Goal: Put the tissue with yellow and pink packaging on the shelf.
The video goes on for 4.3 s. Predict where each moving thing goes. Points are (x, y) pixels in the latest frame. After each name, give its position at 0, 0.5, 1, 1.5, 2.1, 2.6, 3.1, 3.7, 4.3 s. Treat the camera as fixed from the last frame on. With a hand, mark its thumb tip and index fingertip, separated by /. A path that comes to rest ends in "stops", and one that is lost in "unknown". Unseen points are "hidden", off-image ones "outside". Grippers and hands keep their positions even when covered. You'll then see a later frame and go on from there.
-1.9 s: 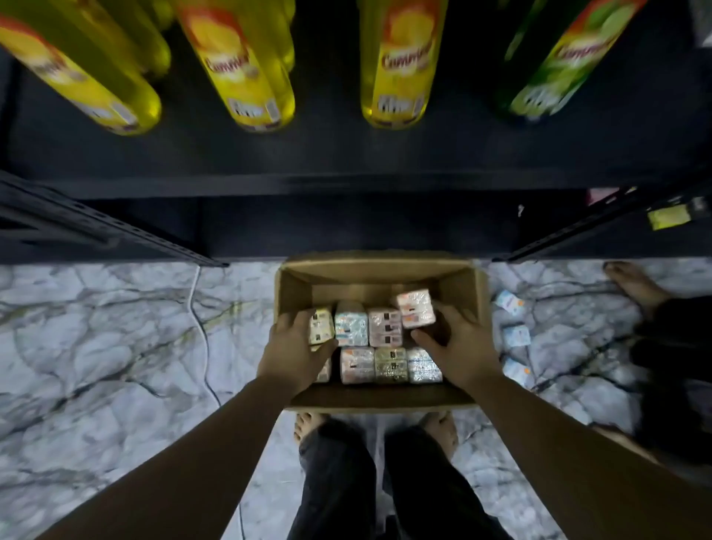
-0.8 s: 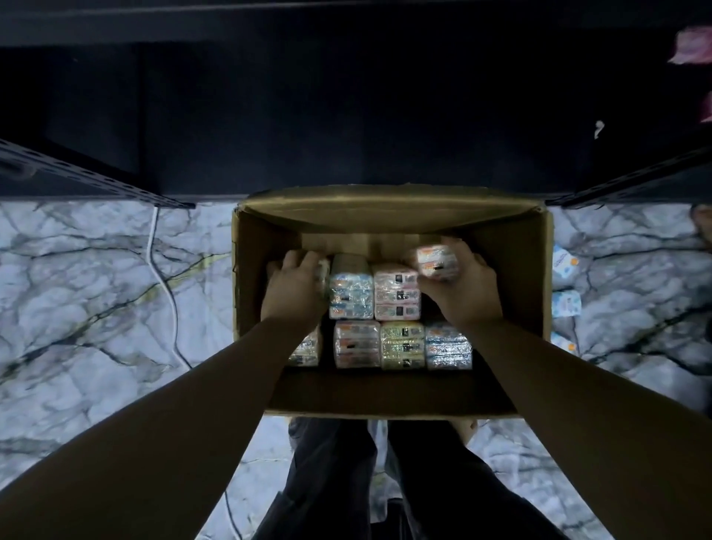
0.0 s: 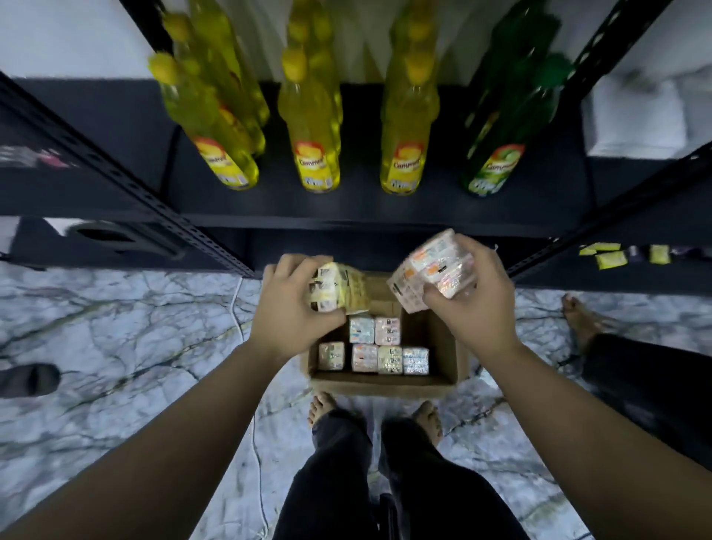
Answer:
yellow tissue multipack: (338, 288) (276, 44) hidden outside outside outside outside stops
pink tissue multipack: (432, 271) (555, 65) hidden outside outside outside outside outside outside
left hand: (343, 311)/(330, 263) (262, 57)/outside unknown
right hand: (426, 287)/(456, 239) outside unknown

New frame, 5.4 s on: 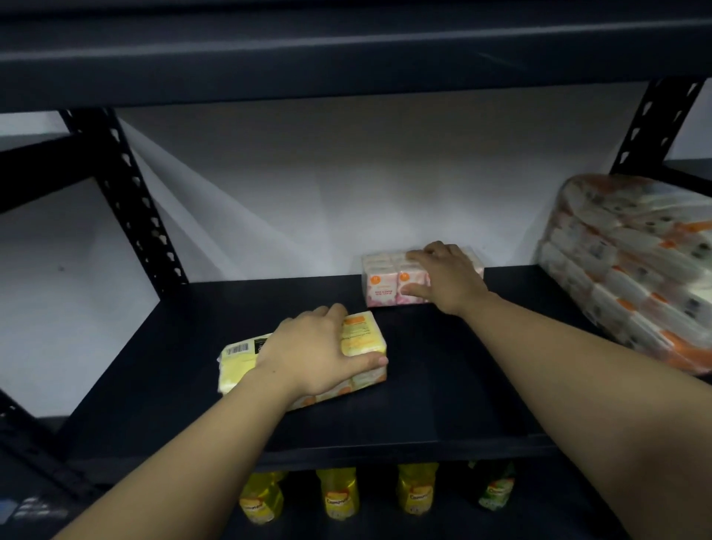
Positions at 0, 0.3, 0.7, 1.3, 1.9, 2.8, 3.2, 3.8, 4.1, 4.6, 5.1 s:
yellow tissue multipack: (303, 361) (303, 358) (304, 362) (336, 321) (311, 322) (294, 348) (291, 316) (303, 278) (303, 272) (306, 278) (306, 278)
left hand: (385, 357)/(349, 319) (386, 356)/(349, 318) (385, 348)/(349, 315) (351, 254)/(337, 222) (279, 302)/(262, 258) (316, 368)/(319, 308) (314, 329)/(314, 282) (323, 289)/(321, 253) (323, 282)/(321, 246) (352, 371)/(334, 326) (378, 533)/(348, 465)
right hand: (403, 288)/(410, 254) (398, 278)/(406, 246) (392, 279)/(404, 248) (345, 343)/(353, 304) (310, 337)/(325, 277) (343, 374)/(367, 301) (365, 373)/(394, 321) (367, 372)/(395, 321) (367, 372)/(394, 320) (391, 389)/(407, 343) (441, 533)/(446, 472)

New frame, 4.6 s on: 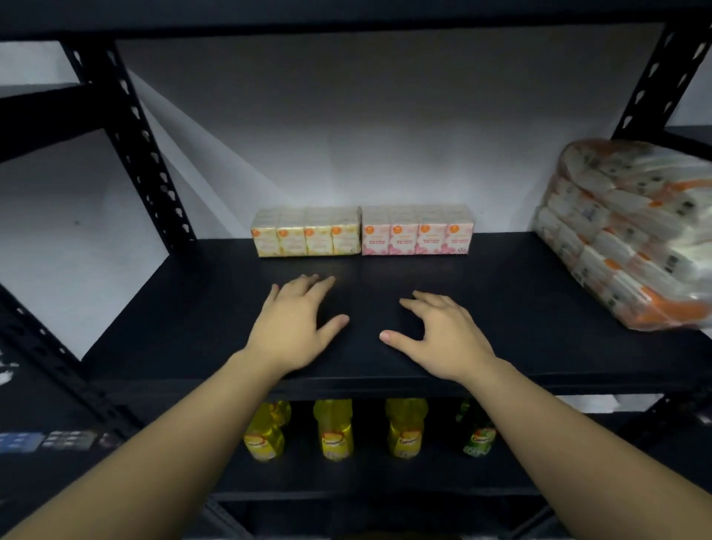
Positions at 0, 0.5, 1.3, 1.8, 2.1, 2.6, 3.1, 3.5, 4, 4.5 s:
pink tissue multipack: hidden outside outside outside outside outside outside outside outside (421, 509)
left hand: (348, 316)/(332, 277) (366, 452)/(341, 395) outside outside outside outside outside outside outside outside/(255, 477)
right hand: (383, 332)/(401, 296) (421, 452)/(429, 405) outside outside outside outside outside outside outside (435, 534)/(448, 431)

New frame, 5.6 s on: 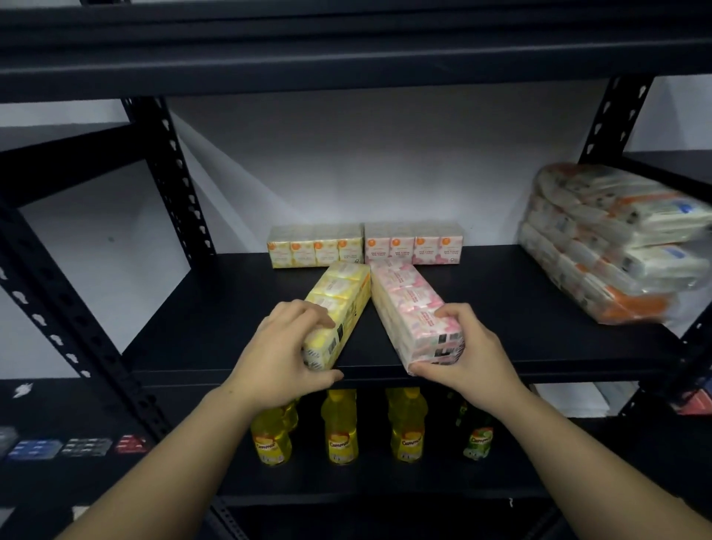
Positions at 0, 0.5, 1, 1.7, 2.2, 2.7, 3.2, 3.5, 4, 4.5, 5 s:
yellow tissue multipack: (336, 313) (331, 320) (305, 302) (289, 296) (284, 296) (285, 301) (281, 298) (285, 293) (283, 284) (263, 274) (261, 288)
pink tissue multipack: (415, 313) (417, 314) (412, 310) (404, 290) (427, 293) stops
left hand: (345, 373)/(334, 326) (352, 303)/(306, 291) (314, 309)/(293, 267) (315, 297)/(301, 262) (310, 303)/(304, 263) (299, 302)/(298, 270) (290, 296)/(289, 267) (267, 284)/(265, 266) (261, 281)/(254, 286) (260, 252)/(270, 223) (224, 252)/(240, 225)
right hand: (411, 371)/(435, 316) (392, 288)/(419, 280) (390, 310)/(414, 285) (389, 306)/(409, 260) (403, 313)/(419, 283) (337, 291)/(353, 258) (315, 292)/(336, 245) (328, 301)/(337, 248) (318, 259)/(344, 227) (282, 259)/(300, 214) (278, 341)/(290, 285)

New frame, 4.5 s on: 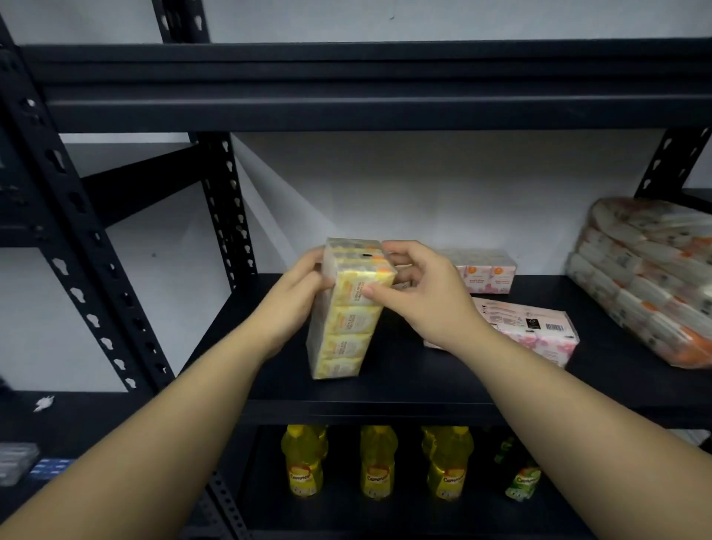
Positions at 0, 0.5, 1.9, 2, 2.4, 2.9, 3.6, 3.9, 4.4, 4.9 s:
yellow tissue multipack: (348, 307) (343, 320) (342, 332) (341, 338) (342, 330) (355, 324) (362, 289) stops
pink tissue multipack: (508, 331) (508, 331) (508, 331) (508, 331) (508, 331) (499, 331) (500, 329) (496, 329) (501, 318) (519, 305)
left hand: (340, 283)/(345, 252) (309, 283)/(317, 253) (297, 317)/(287, 322) (294, 309)/(281, 329) (299, 335)/(281, 312) (335, 332)/(316, 295) (345, 297)/(325, 267) (393, 312)/(386, 287) (456, 302)/(448, 283) (518, 288)/(497, 244)
right hand: (365, 291)/(380, 245) (350, 375)/(355, 314) (381, 319)/(400, 312) (383, 323)/(405, 320) (384, 340)/(400, 307) (438, 324)/(453, 302) (480, 343)/(486, 307) (514, 331)/(524, 308) (529, 341)/(543, 316) (533, 271)/(548, 230)

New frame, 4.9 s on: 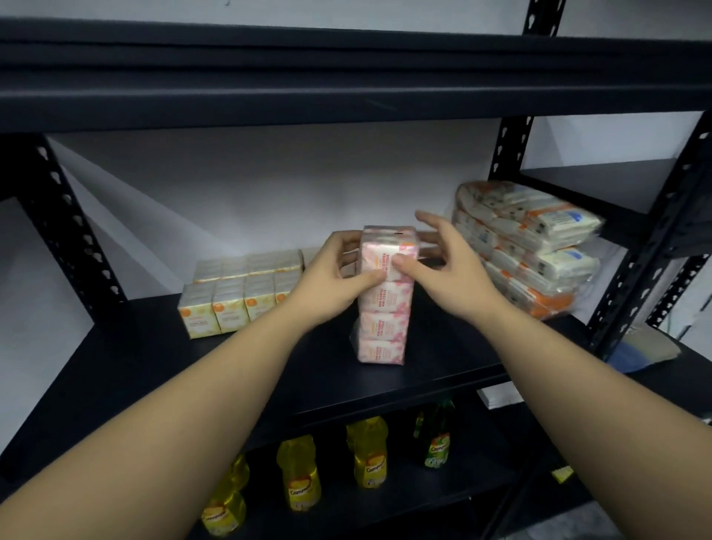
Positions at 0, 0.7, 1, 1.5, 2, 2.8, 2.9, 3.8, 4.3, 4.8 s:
pink tissue multipack: (386, 295) (399, 311) (394, 329) (390, 335) (392, 336) (397, 318) (395, 316) (375, 297) (362, 283) (362, 282)
left hand: (384, 278)/(364, 237) (376, 324)/(371, 296) (375, 333)/(370, 306) (364, 331)/(370, 323) (391, 298)/(400, 285) (352, 329)/(361, 302) (351, 328)/(357, 304) (281, 301)/(281, 283) (283, 293)/(284, 282) (284, 293)/(285, 280)
right hand: (392, 260)/(404, 219) (444, 309)/(454, 290) (437, 327)/(444, 305) (426, 310)/(436, 307) (373, 337)/(410, 310) (434, 299)/(454, 292) (430, 295)/(444, 290) (355, 304)/(360, 276) (343, 291)/(349, 267) (341, 289)/(346, 265)

